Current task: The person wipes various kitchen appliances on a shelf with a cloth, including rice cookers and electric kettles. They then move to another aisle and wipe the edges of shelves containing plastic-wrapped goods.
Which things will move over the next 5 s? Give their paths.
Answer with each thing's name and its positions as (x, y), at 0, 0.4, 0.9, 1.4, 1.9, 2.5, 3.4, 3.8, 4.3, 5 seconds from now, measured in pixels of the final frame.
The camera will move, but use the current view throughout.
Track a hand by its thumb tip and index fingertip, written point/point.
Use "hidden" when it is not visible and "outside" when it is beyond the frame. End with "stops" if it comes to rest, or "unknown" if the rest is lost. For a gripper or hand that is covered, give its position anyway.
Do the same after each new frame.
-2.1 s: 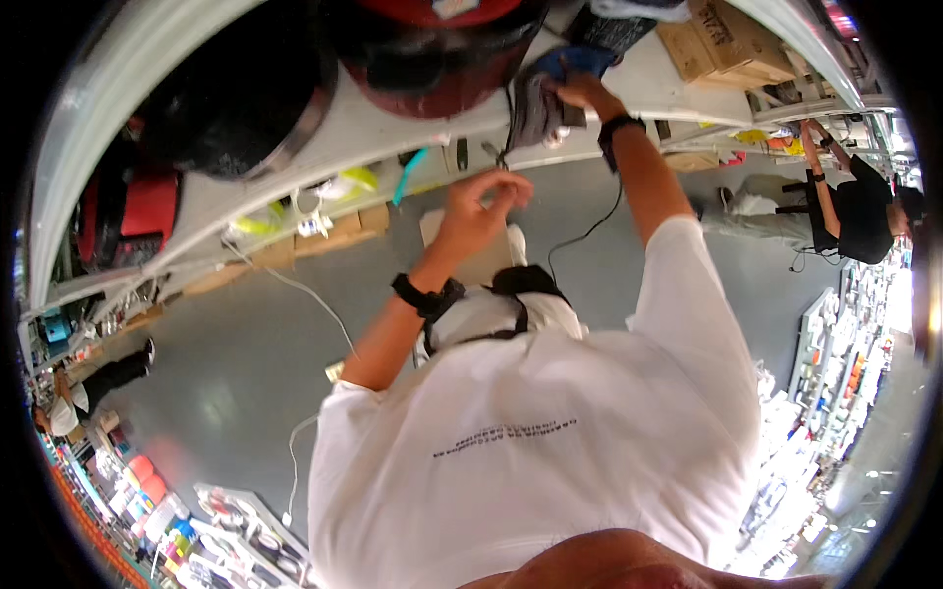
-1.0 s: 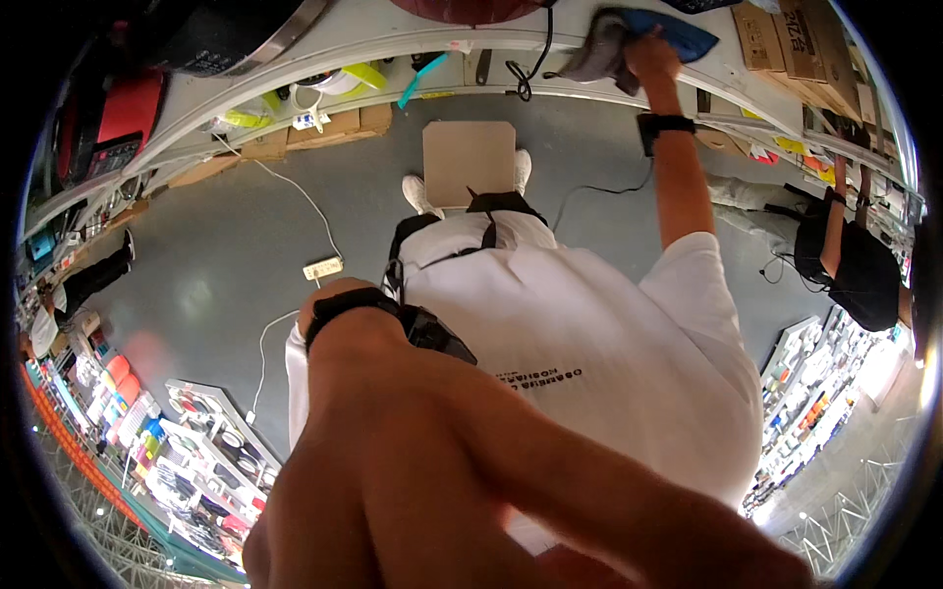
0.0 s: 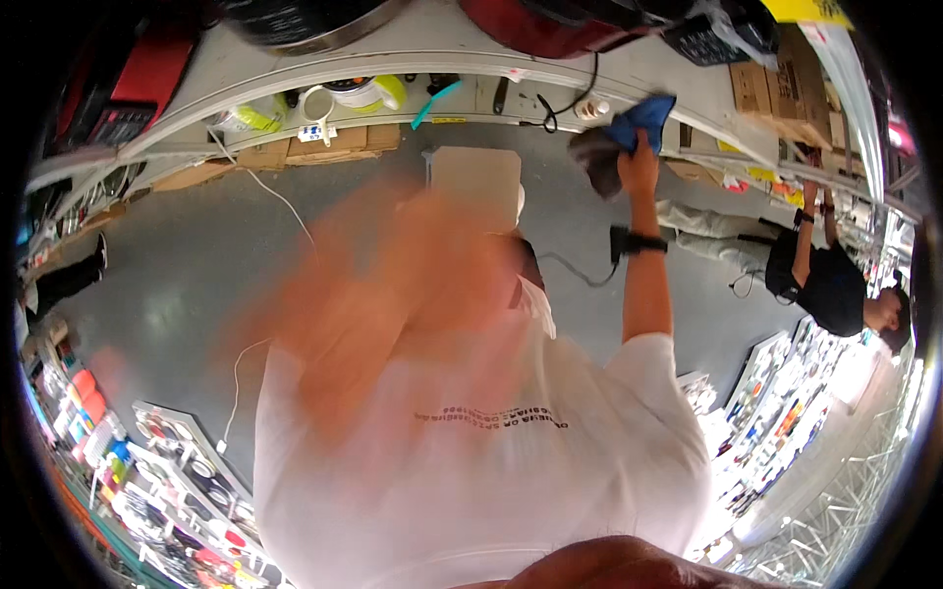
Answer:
blue and gray cloth: (622, 140) (468, 159) (373, 189) (320, 176) (217, 108) (256, 98) (313, 119) (333, 103) (439, 67) (429, 78)
left hand: (526, 346)/(558, 235) (463, 190)/(459, 151) (346, 210)/(329, 177) (323, 236)/(312, 166) unknown
right hand: (625, 150)/(639, 126) (480, 185)/(473, 142) (413, 202)/(413, 167) (342, 155)/(334, 123) (222, 101)/(217, 77) (246, 68)/(246, 45) (312, 84)/(309, 84) (361, 82)/(361, 66) (446, 30)/(453, 1) (441, 43)/(439, 21)

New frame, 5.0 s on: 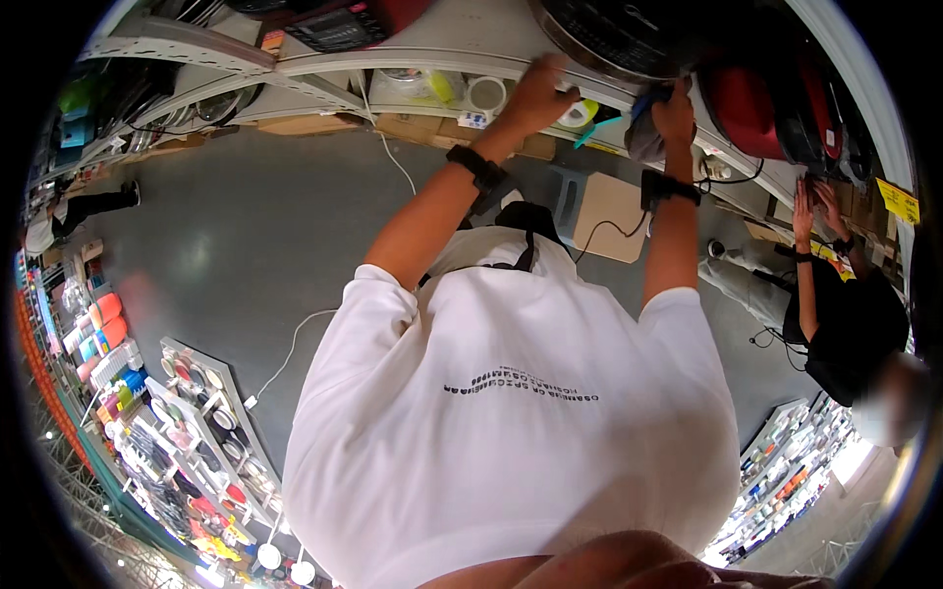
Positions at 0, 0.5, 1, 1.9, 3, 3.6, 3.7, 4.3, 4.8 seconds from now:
blue and gray cloth: (645, 127) (473, 46) (422, 62) (349, 85) (237, 64) (257, 41) (256, 40) (246, 67) (266, 42)
left hand: (581, 97)/(561, 51) (458, 100)/(456, 89) (426, 93)/(403, 56) (338, 125)/(338, 110) (234, 77)/(234, 53) (254, 43)/(249, 17) (253, 45)/(248, 17) (224, 106)/(224, 76) (250, 64)/(236, 39)
right hand: (664, 103)/(666, 83) (473, 57)/(479, 29) (451, 81)/(457, 58) (369, 104)/(365, 81) (234, 85)/(221, 58) (244, 44)/(261, 26) (245, 45)/(262, 27) (255, 70)/(268, 43) (286, 14)/outside

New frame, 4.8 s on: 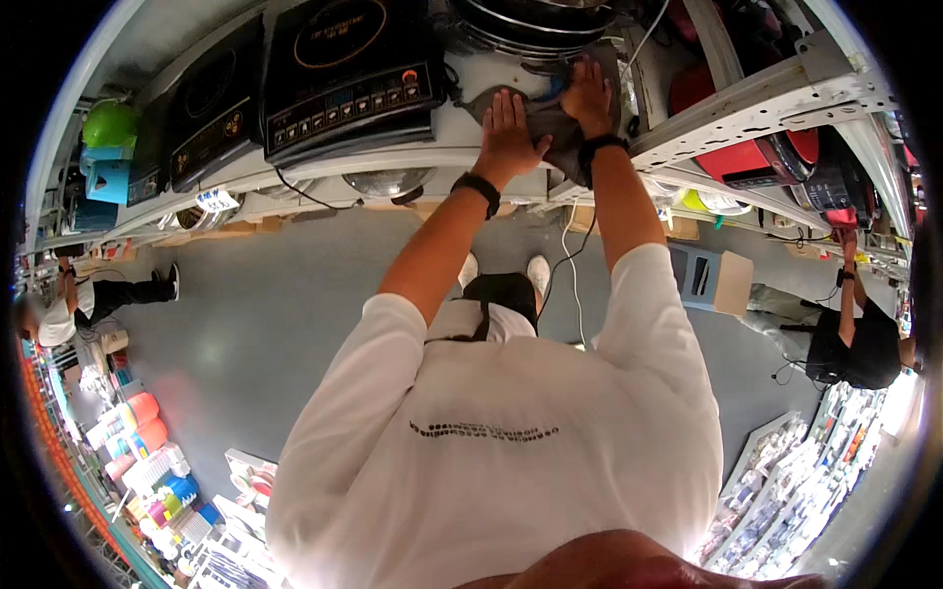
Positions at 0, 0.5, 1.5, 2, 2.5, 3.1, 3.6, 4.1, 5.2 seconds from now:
blue and gray cloth: (551, 115) (537, 148) (531, 149) (507, 157) (511, 150) (390, 180) (426, 182) (504, 147) (516, 127)
left hand: (549, 139)/(513, 95) (530, 203)/(499, 130) (527, 169)/(542, 107) (499, 179)/(514, 122) (532, 155)/(550, 116) (395, 187)/(407, 149) (446, 188)/(447, 168) (529, 159)/(520, 130) (513, 167)/(499, 110)
right hand: (567, 88)/(576, 61) (552, 151)/(564, 131) (756, 440)/(795, 339) outside/(676, 496) (553, 197)/(550, 160) (435, 199)/(427, 158) (469, 216)/(484, 193) (516, 158)/(523, 145) (516, 99)/(513, 79)

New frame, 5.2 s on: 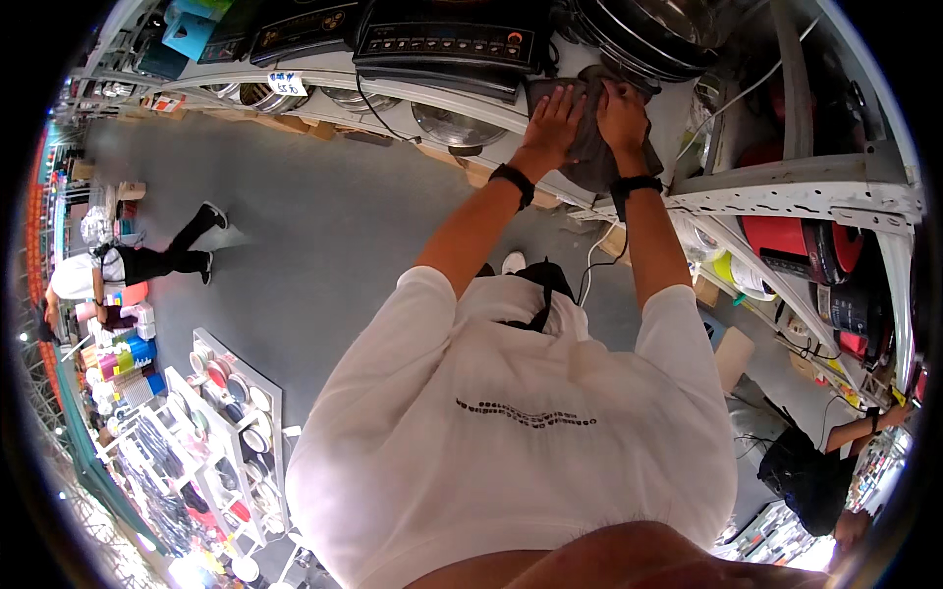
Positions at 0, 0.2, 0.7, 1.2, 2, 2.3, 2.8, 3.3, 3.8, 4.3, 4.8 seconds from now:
blue and gray cloth: (589, 125) (581, 142) (582, 135) (455, 140) hidden hidden outside hidden hidden hidden hidden
left hand: (573, 160)/(580, 103) (564, 169)/(575, 133) (552, 159)/(558, 126) (454, 154)/(478, 115) (85, 325)/(74, 329) (73, 284)/(65, 296) (57, 224)/(54, 245) (53, 195)/(49, 204) unknown
right hand: (600, 100)/(603, 82) (601, 132)/(606, 114) (583, 141)/(590, 116) (514, 137)/(483, 127) unknown

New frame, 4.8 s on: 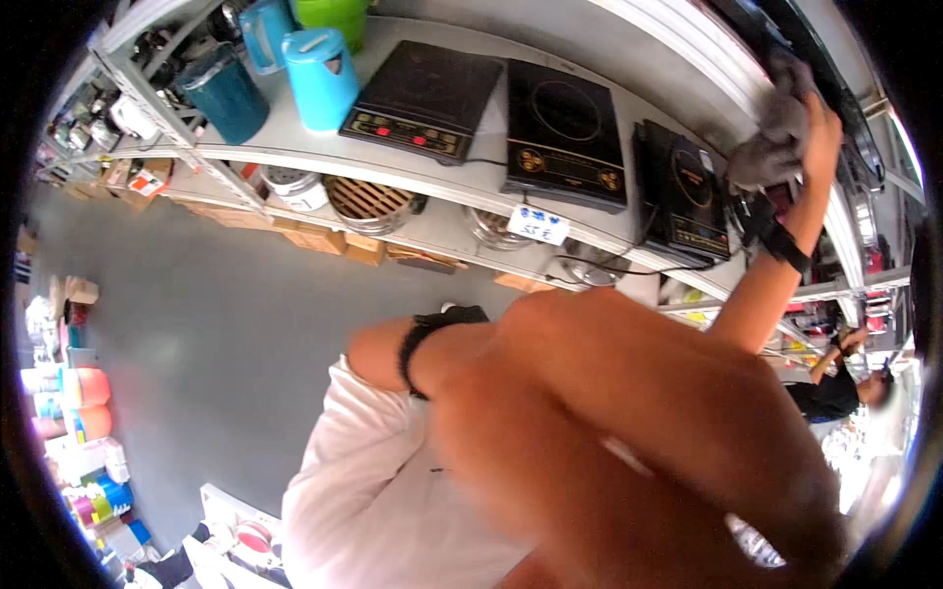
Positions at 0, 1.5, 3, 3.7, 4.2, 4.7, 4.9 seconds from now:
blue and gray cloth: (774, 130) outside outside (134, 21) (136, 24) (137, 26) (201, 62)
right hand: (804, 93)/(798, 94) outside outside outside unknown

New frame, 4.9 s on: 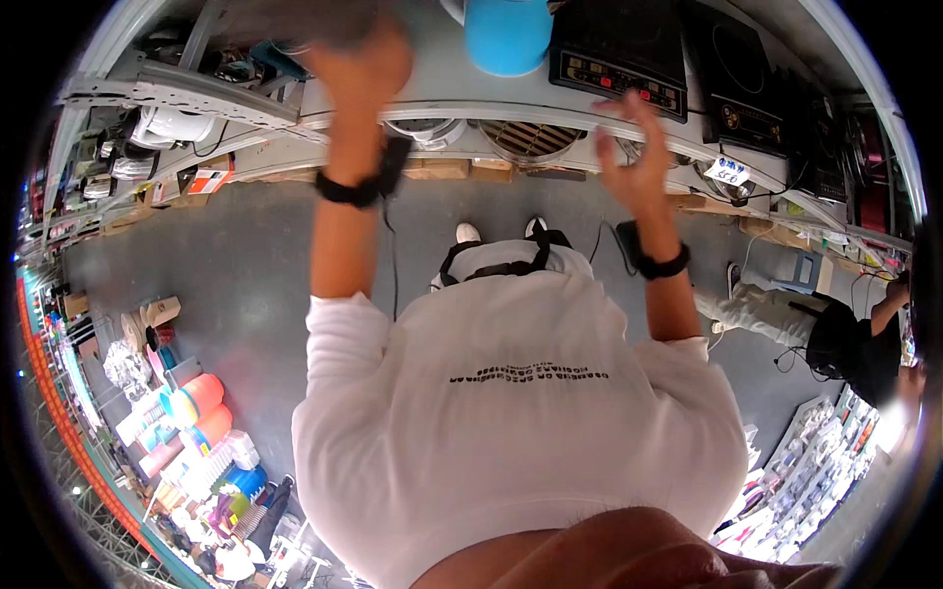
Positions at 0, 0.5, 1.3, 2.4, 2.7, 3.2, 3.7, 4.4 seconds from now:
blue and gray cloth: (302, 21) (505, 106) (545, 105) (616, 129) (655, 141) (482, 105) (337, 132) (362, 87)
dark teal electric kettle: (343, 48) (343, 48) (343, 48) (343, 48) (343, 48) (343, 48) (343, 48) (375, 4)
left hand: (369, 15)/outside (508, 131)/(510, 102) (553, 154)/(549, 126) (611, 159)/(615, 117) (637, 165)/(644, 128) (481, 138)/(478, 104) (340, 155)/(330, 133) (381, 104)/(364, 84)
right hand: (600, 130)/(615, 91) (519, 142)/(533, 116) (550, 114)/(564, 103) (625, 169)/(641, 148) (653, 168)/(683, 152) (500, 138)/(508, 107) (358, 142)/(384, 104) (368, 53)/outside

